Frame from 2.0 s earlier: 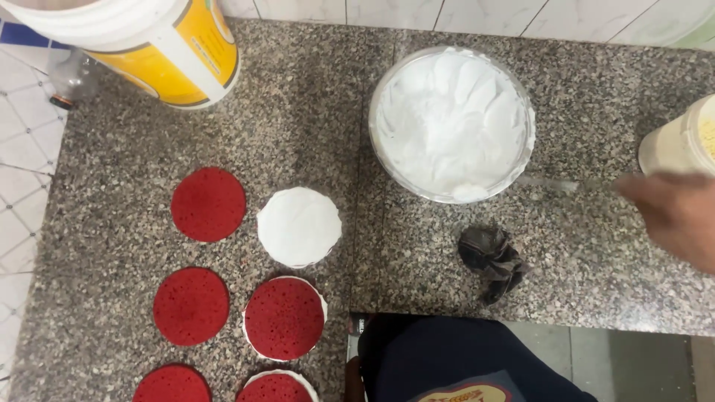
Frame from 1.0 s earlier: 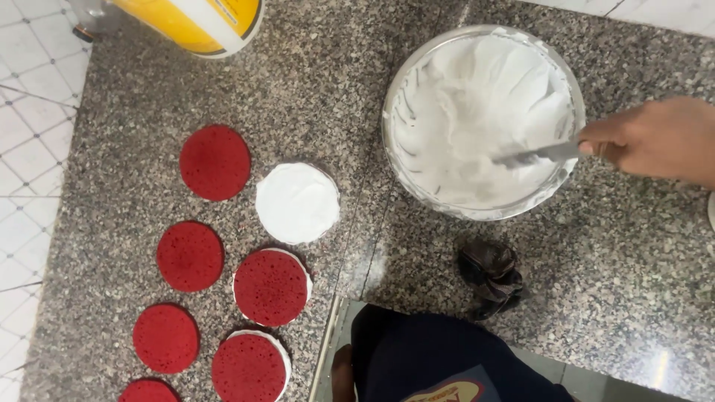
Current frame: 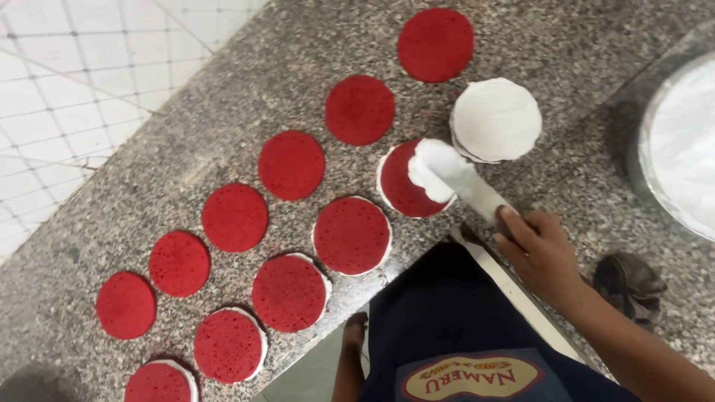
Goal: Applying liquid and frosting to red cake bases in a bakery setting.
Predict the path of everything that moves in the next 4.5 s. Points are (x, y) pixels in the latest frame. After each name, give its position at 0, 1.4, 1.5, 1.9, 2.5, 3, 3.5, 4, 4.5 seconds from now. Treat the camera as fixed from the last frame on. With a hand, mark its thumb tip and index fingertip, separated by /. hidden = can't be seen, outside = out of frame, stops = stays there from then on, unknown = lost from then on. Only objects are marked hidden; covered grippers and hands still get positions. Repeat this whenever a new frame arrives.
metal icing spatula with black handle: (494, 208) (469, 196) (453, 196) (456, 183) (456, 196) (473, 182) (487, 213) (481, 242) outside
left hand: (363, 311)/(370, 309) (362, 310)/(368, 310) (364, 313)/(370, 309) (359, 313)/(363, 308) (372, 323)/(377, 317) (360, 308)/(365, 305) (357, 305)/(360, 304) (362, 303)/(364, 302) (372, 282)/(371, 281)
right hand: (499, 241)/(505, 209) (473, 231)/(479, 202) (457, 229)/(456, 201) (457, 211)/(455, 184) (465, 218)/(453, 193) (488, 216)/(482, 184) (498, 249)/(496, 217) (496, 273)/(492, 242) outside

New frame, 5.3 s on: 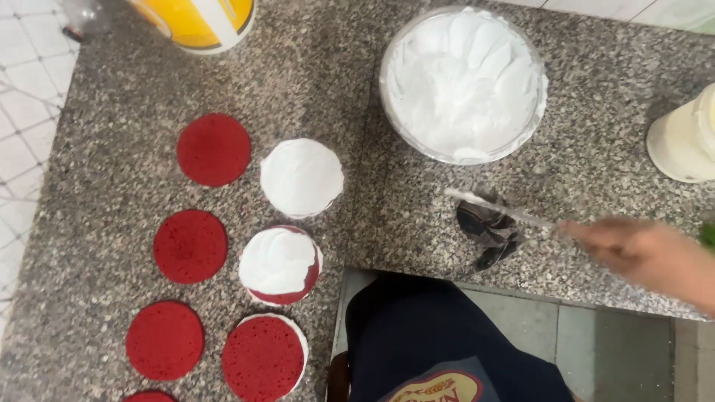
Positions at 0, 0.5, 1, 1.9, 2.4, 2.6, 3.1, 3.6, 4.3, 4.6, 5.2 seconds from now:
metal icing spatula with black handle: (543, 223) (552, 114) (562, 135) (347, 271) (334, 253) (343, 262) (346, 268) (360, 273) (366, 274) (351, 286) (350, 292)
right hand: (582, 248)/(557, 217) (585, 110)/(579, 107) (568, 130)/(563, 130) (375, 290)/(354, 270) (361, 284)/(342, 260) (365, 279)/(351, 263) (370, 285)/(352, 262) (383, 298)/(367, 277) (390, 299)/(370, 281) (385, 300)/(364, 290) (376, 310)/(356, 288)

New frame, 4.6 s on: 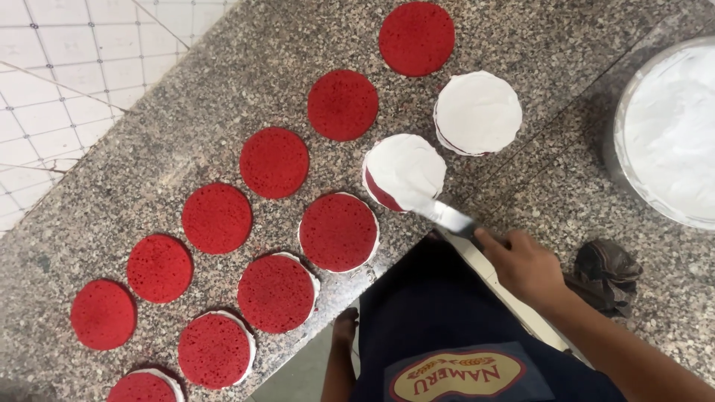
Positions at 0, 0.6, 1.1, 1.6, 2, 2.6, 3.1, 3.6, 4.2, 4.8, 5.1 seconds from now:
metal icing spatula with black handle: (465, 226) (461, 229) (465, 213) (463, 210) (453, 200) (463, 192) (461, 218) (472, 232) (480, 228) (471, 207) (473, 194)
right hand: (486, 258)/(475, 236) (474, 258)/(467, 230) (479, 242)/(469, 217) (469, 240)/(459, 212) (468, 228)/(455, 202) (476, 223)/(466, 197) (483, 247)/(475, 220) (498, 260)/(486, 233) (487, 259)/(478, 229) (488, 235)/(481, 207) (484, 224)/(474, 197)

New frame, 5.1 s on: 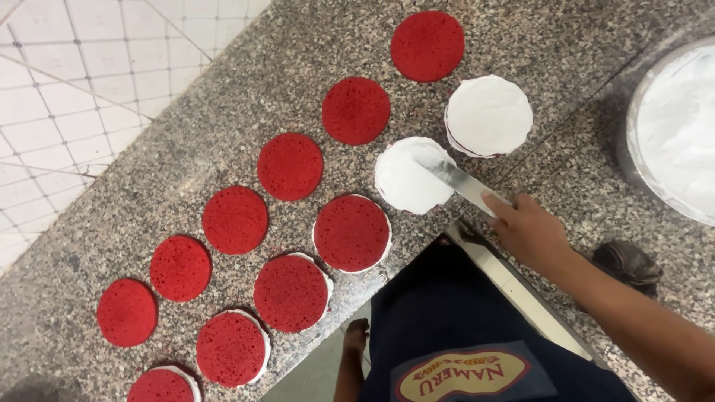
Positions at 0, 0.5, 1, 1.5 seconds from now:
metal icing spatula with black handle: (483, 197) (489, 198) (474, 214) (458, 212)
right hand: (494, 226)/(483, 200) (497, 225)/(492, 198) (487, 244)/(485, 218) (469, 243)/(461, 214)

